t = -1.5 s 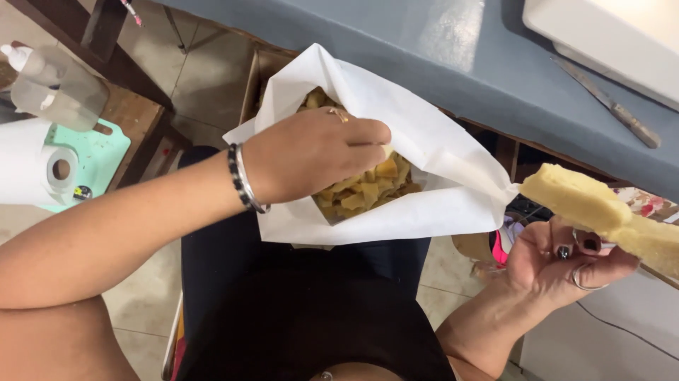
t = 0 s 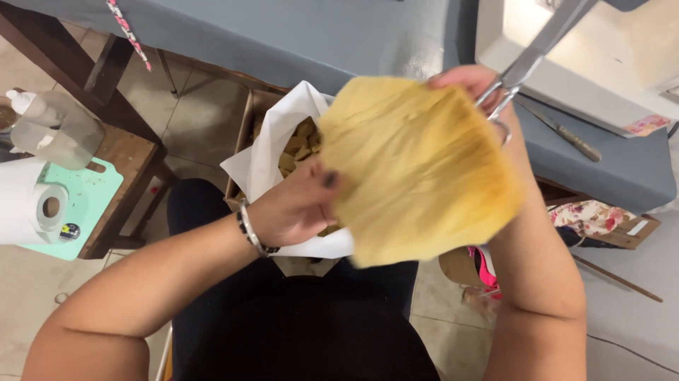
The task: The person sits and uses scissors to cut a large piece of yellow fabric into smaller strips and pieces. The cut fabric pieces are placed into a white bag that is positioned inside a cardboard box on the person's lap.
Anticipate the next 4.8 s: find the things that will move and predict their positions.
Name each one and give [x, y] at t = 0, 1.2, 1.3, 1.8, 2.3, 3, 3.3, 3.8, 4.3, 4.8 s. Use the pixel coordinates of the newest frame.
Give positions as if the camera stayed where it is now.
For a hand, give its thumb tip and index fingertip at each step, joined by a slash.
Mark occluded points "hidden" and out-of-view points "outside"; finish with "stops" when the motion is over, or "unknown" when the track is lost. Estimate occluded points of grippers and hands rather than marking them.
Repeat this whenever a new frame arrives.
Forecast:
metal scissors: [522, 69] [335, 264] [340, 259] [359, 263] [392, 265] [404, 235] [403, 237] [412, 231] [404, 222] [393, 223]
large yellow fabric piece: [419, 171] [271, 209] [308, 245] [279, 225] [322, 233] [327, 231] [332, 252] [329, 258] [328, 273] [319, 283]
left hand: [337, 191]/[335, 209] [315, 242]/[323, 272] [314, 264]/[294, 215] [266, 284]/[214, 120] [326, 236]/[334, 201] [324, 219]/[310, 209] [348, 241]/[311, 232] [324, 217]/[311, 224] [334, 228]/[358, 208] [342, 232]/[357, 225]
right hand: [445, 110]/[428, 93] [331, 327]/[311, 296] [343, 306]/[318, 292] [328, 300]/[365, 275] [366, 321]/[402, 261] [390, 270]/[427, 240] [379, 288]/[421, 229] [393, 262]/[427, 219] [400, 250]/[428, 225] [385, 250]/[420, 207]

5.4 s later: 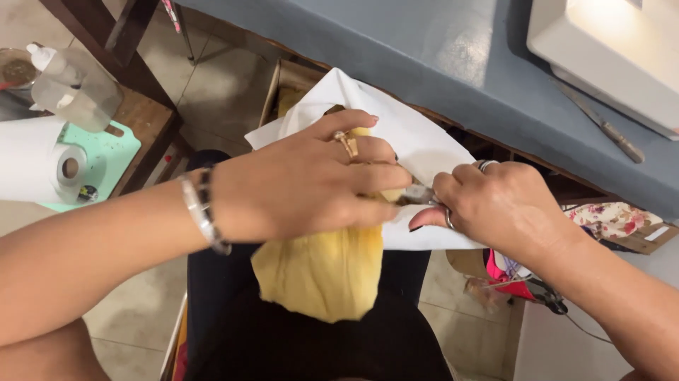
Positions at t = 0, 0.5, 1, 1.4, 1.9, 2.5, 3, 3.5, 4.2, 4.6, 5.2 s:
metal scissors: [420, 195] [450, 208] [585, 241] [394, 253] [591, 42] [427, 241] [430, 236] [421, 223] [435, 229] [510, 237] [437, 240]
large yellow fabric piece: [320, 259] [326, 250] [326, 250] [324, 250] [462, 11] hidden hidden hidden hidden hidden hidden
orange-yellow fabric strip: hidden [374, 174] [376, 157] [373, 166] [347, 160] [383, 206] [351, 172] [350, 184] [356, 174] hidden hidden
left hand: [361, 190]/[388, 205] [358, 158]/[389, 160] [353, 160]/[359, 164] [357, 159]/[353, 164] [324, 176]/[334, 146] [370, 208]/[379, 197] [341, 189]/[338, 169] [338, 198]/[349, 175] [359, 182]/[355, 178] [349, 175]/[346, 193] [375, 174]/[376, 162]
right hand: [414, 223]/[467, 198] [453, 242]/[509, 211] [566, 286]/[538, 259] [368, 276]/[384, 273] [566, 31]/[551, 29] [429, 296]/[448, 290] [437, 277]/[456, 287] [426, 260]/[448, 286] [448, 277]/[465, 283] [540, 269]/[512, 288] [441, 279]/[455, 295]

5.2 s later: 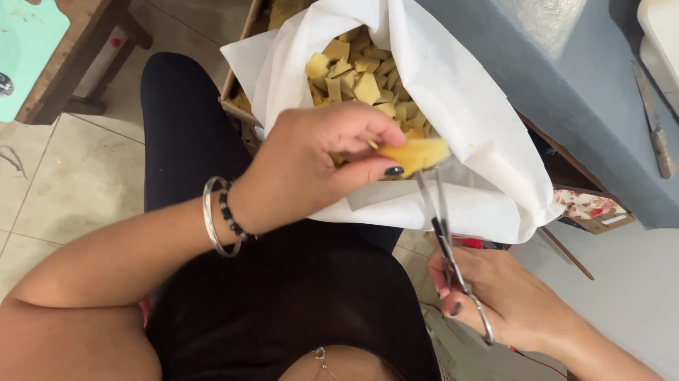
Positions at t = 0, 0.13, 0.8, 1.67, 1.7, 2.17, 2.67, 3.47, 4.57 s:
metal scissors: [443, 238] [426, 242] [499, 244] [533, 262] [530, 263] [515, 249] [523, 265] [505, 239] [478, 226]
large yellow fabric piece: hidden hidden hidden hidden hidden hidden outside [479, 247] [445, 276]
small orange-yellow fabric scrap: [414, 155] [420, 177] [381, 135] hidden hidden hidden hidden hidden hidden
white bag of fabric pieces: [393, 122] [393, 122] [393, 122] [397, 124] [395, 121] [411, 109] stops
left hand: [395, 161]/[400, 146] [400, 193]/[391, 175] [379, 134]/[357, 146] [387, 139]/[410, 95] [392, 149]/[421, 76] [463, 126]/[448, 113] outside [400, 211]/[445, 142] [402, 236]/[494, 113]
right hand: [443, 293]/[446, 295] [424, 294]/[434, 293] [519, 321]/[490, 319] [530, 311]/[488, 263] [527, 309]/[497, 260] [508, 280]/[457, 242] [507, 293]/[461, 249] [456, 280]/[528, 231] [458, 280]/[507, 227]

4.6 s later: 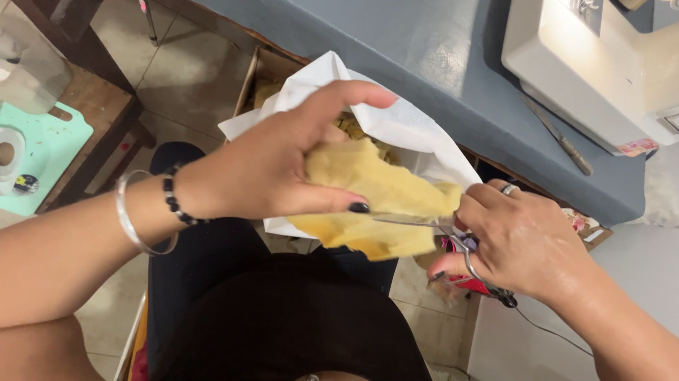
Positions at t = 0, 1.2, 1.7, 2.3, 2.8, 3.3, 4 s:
metal scissors: [437, 223] [436, 202] [420, 208] [425, 212] [485, 233] [536, 262] [474, 275]
large yellow fabric piece: [377, 201] [381, 192] [373, 231] [371, 225] [394, 197] [440, 130] [510, 28]
pale yellow fabric strip: hidden hidden hidden hidden [462, 105] [422, 118] [356, 141]
left hand: [357, 204]/[388, 109] [369, 191]/[375, 83] [376, 210]/[380, 89] [328, 200]/[398, 201] [338, 182]/[420, 143] unknown
right hand: [431, 271]/[462, 222] [419, 235]/[482, 222] [412, 257]/[457, 220] [406, 237]/[466, 219] [474, 284]/[495, 242] [535, 295]/[483, 269] [493, 330]/[429, 297]

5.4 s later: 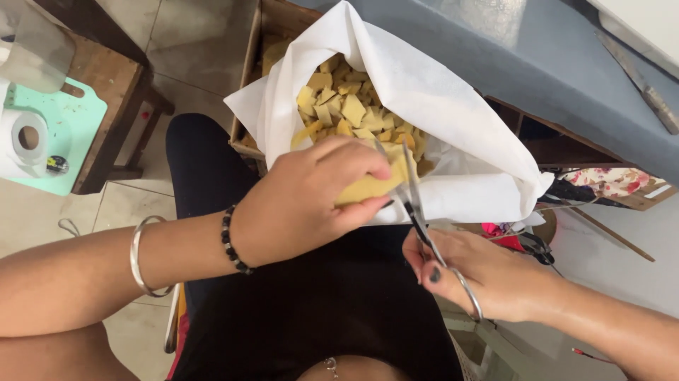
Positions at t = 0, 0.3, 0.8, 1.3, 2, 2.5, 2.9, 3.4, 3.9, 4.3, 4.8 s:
metal scissors: [422, 230] [424, 215] [425, 228] [436, 223] [433, 215] [423, 230] [422, 211] [422, 230] [426, 225] [418, 210] [408, 215]
pale yellow fabric strip: [373, 180] [365, 177] [360, 208] [348, 175] [353, 172] [394, 181] [379, 162] [385, 186] [359, 151] [380, 168] [380, 173]
left hand: [383, 198]/[382, 175] [343, 196]/[372, 162] [361, 197]/[378, 171] [341, 179]/[359, 135] [347, 186]/[349, 161] [372, 190]/[388, 191] [346, 178]/[377, 158] [374, 195]/[379, 181] [345, 177]/[342, 148] [360, 184]/[380, 164] [372, 181]/[377, 173]
right hand: [425, 262]/[430, 281] [429, 247]/[448, 283] [429, 271]/[435, 278] [443, 258]/[451, 276] [435, 245]/[441, 267] [427, 268]/[431, 280] [423, 240]/[434, 273] [418, 269]/[431, 269] [435, 262]/[438, 276] [423, 242]/[428, 272] [416, 253]/[421, 267]

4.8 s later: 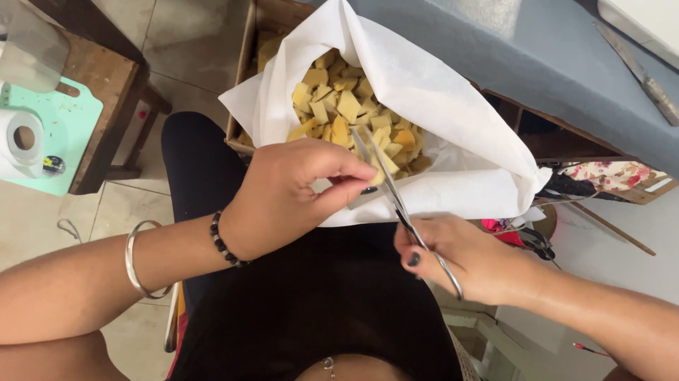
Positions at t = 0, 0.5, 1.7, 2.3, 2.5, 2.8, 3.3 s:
metal scissors: [403, 215] [432, 220] [567, 244] [513, 224] [511, 222] [499, 221] [507, 214]
pale yellow fabric strip: [373, 173] [364, 156] hidden hidden hidden hidden hidden
white bag of fabric pieces: [382, 119] [382, 119] [382, 119] [391, 127] [386, 124] [373, 124] [382, 134]
left hand: [365, 181]/[370, 173] [361, 168]/[358, 153] [397, 103]/[416, 113] [390, 104]/[429, 49] [387, 101]/[440, 26] [364, 101]/[391, 74] outside
right hand: [410, 253]/[417, 267] [440, 276]/[450, 280] [590, 292]/[505, 262] [525, 254]/[467, 234] [523, 252]/[466, 232] [509, 251]/[455, 232] [511, 246]/[457, 224]

